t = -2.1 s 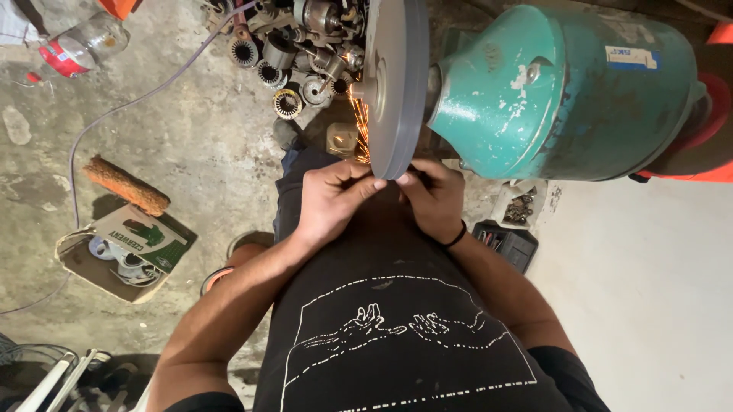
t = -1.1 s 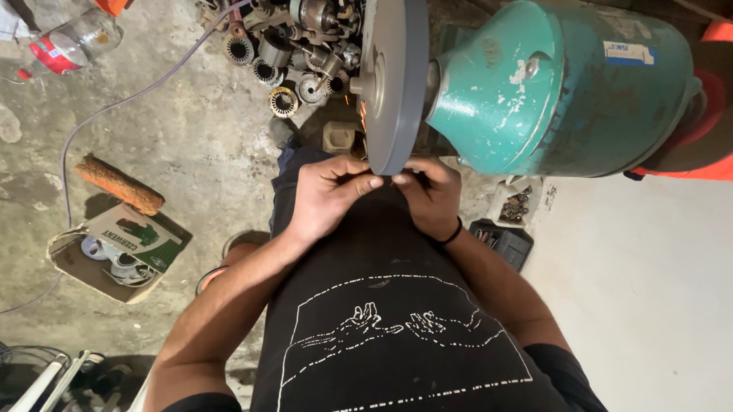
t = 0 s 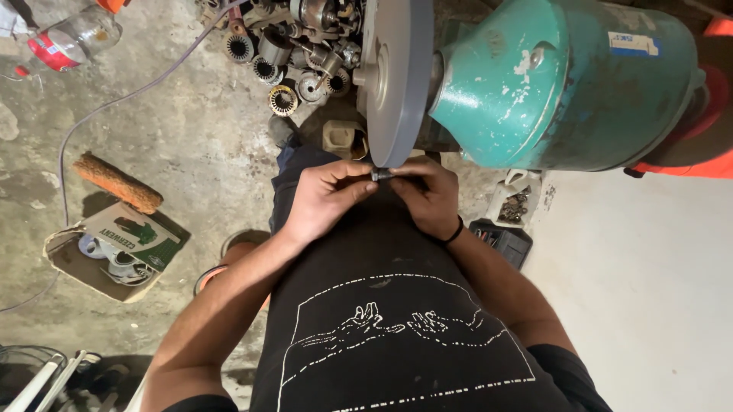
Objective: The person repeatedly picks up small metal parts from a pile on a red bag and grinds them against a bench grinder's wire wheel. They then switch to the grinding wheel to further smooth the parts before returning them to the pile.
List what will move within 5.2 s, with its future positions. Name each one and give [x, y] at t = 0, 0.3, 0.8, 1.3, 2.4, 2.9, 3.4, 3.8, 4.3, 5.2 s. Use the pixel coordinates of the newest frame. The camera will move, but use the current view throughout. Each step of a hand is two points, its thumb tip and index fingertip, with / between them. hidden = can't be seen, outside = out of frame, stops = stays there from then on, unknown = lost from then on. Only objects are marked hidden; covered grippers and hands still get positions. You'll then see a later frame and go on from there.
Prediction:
steel hex-head bolt: [387, 174] [387, 171] [387, 172] [384, 174] [388, 175] [386, 188] [384, 173] [387, 171] [389, 167] [380, 230]
left hand: [371, 186]/[375, 170] [377, 177]/[377, 169] [376, 177]/[374, 168] [374, 187]/[377, 173] [380, 180]/[379, 171] [378, 204]/[381, 185] [376, 179]/[374, 176] [374, 170]/[372, 165] [373, 175]/[372, 170] [373, 242]/[389, 227]
right hand: [394, 181]/[397, 169] [398, 172]/[401, 161] [396, 171]/[397, 161] [394, 182]/[400, 170] [395, 174]/[398, 164] [393, 194]/[399, 180] [389, 175]/[395, 164] [386, 169]/[390, 158] [387, 172]/[393, 160] [376, 221]/[384, 208]

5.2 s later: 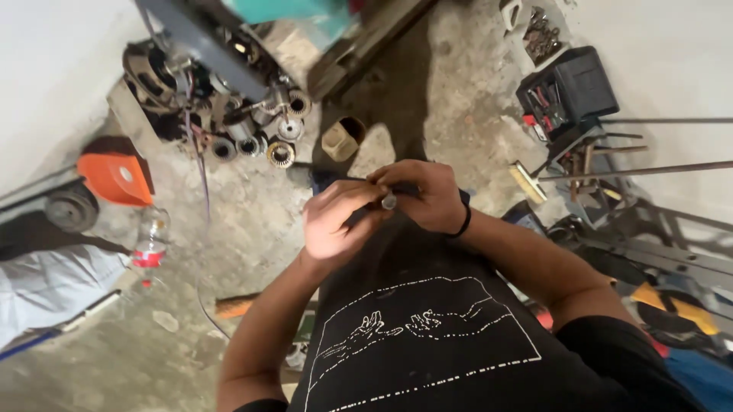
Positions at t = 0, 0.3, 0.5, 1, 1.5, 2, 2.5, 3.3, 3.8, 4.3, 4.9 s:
steel hex-head bolt: [388, 199] [399, 209] [410, 217] [439, 241] [442, 89] outside hidden hidden hidden hidden hidden
rusty threaded bolt: hidden hidden hidden hidden hidden hidden outside outside outside [436, 39] [402, 77]
left hand: [386, 212]/[379, 191] [400, 220]/[389, 203] [412, 229]/[407, 218] [441, 233]/[443, 239] [428, 156]/[415, 166] [413, 70]/[415, 81] [506, 23]/[493, 20] outside outside [428, 74]/[419, 67] [400, 104]/[381, 99]
right hand: [387, 195]/[383, 181] [403, 206]/[405, 194] [418, 223]/[420, 208] [440, 248]/[445, 236] [456, 92]/[448, 96] outside outside outside outside [448, 33]/[436, 27] [418, 66]/[408, 65]

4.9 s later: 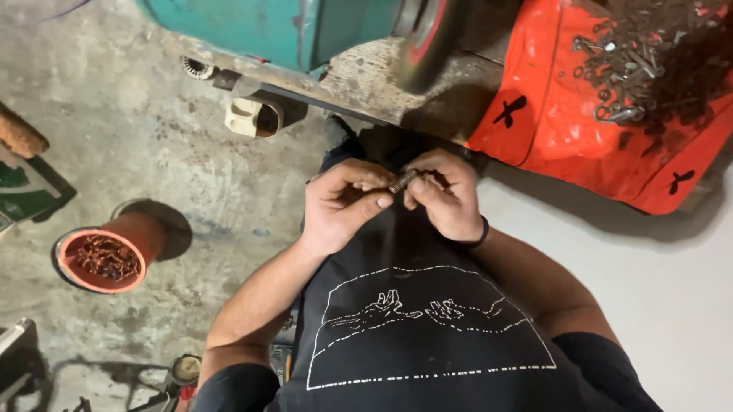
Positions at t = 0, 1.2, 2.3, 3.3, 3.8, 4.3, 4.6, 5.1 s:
rusty threaded bolt: [402, 182] [385, 124] [389, 121] [388, 120] [390, 122] [388, 123] [382, 119] [391, 125]
left hand: [385, 203]/[376, 186] [372, 121]/[375, 124] [372, 122]/[379, 122] [380, 120]/[386, 126] [380, 118]/[384, 124] [376, 118]/[381, 122] [371, 117]/[371, 109] [385, 123]/[389, 119]
right hand: [417, 183]/[410, 172] [400, 125]/[397, 124] [399, 128]/[394, 129] [402, 122]/[396, 119] [403, 120]/[396, 115] [399, 126]/[392, 124] [393, 124]/[385, 124] [404, 120]/[393, 129]

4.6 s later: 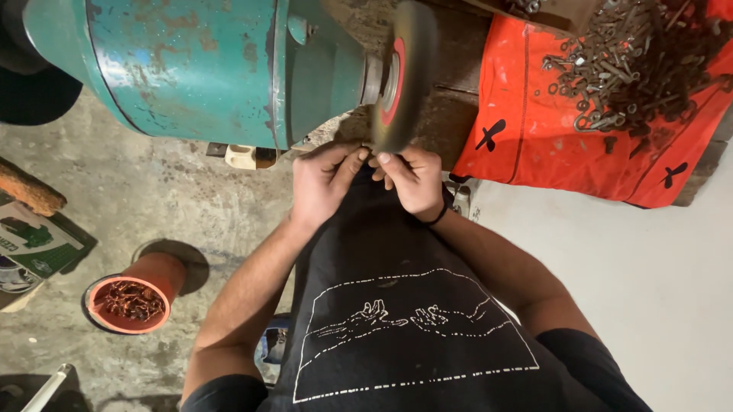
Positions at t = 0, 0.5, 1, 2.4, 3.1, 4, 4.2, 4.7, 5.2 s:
rusty threaded bolt: [373, 152] [382, 157] [377, 151] [368, 153] [364, 148] hidden hidden [380, 168] [379, 158]
left hand: [362, 153]/[361, 145] [375, 157]/[380, 152] [367, 153]/[371, 144] [358, 154]/[362, 155] [360, 150]/[363, 152] [373, 152]/[374, 147] [374, 153]/[375, 148] [373, 173]/[374, 162] [376, 174]/[380, 167]
right hand: [384, 155]/[377, 155] [394, 152]/[385, 159] [388, 153]/[380, 160] [379, 155]/[373, 159] [376, 151]/[371, 155] [368, 161]/[364, 152] [367, 161]/[360, 148] [374, 177]/[378, 165] [382, 165]/[386, 152]

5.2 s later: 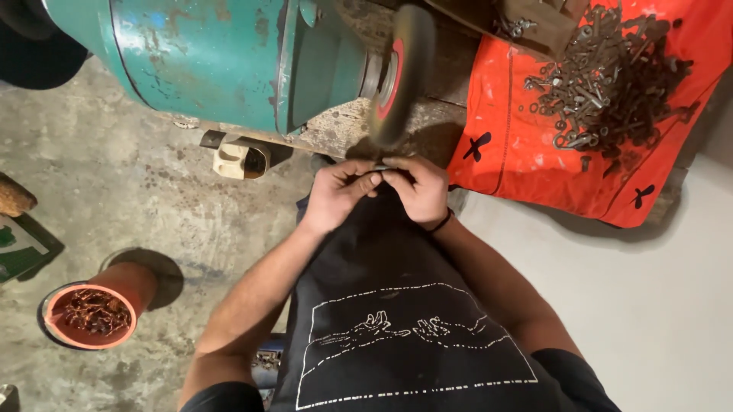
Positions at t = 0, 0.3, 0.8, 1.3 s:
rusty threaded bolt: [383, 167] [383, 159] [388, 147] [385, 155]
left hand: [380, 182]/[383, 176] [377, 167]/[380, 156] [378, 144]/[384, 154] [372, 155]/[374, 162]
right hand: [385, 174]/[390, 162] [387, 163]/[389, 152] [387, 154]/[379, 159] [382, 160]/[378, 164]

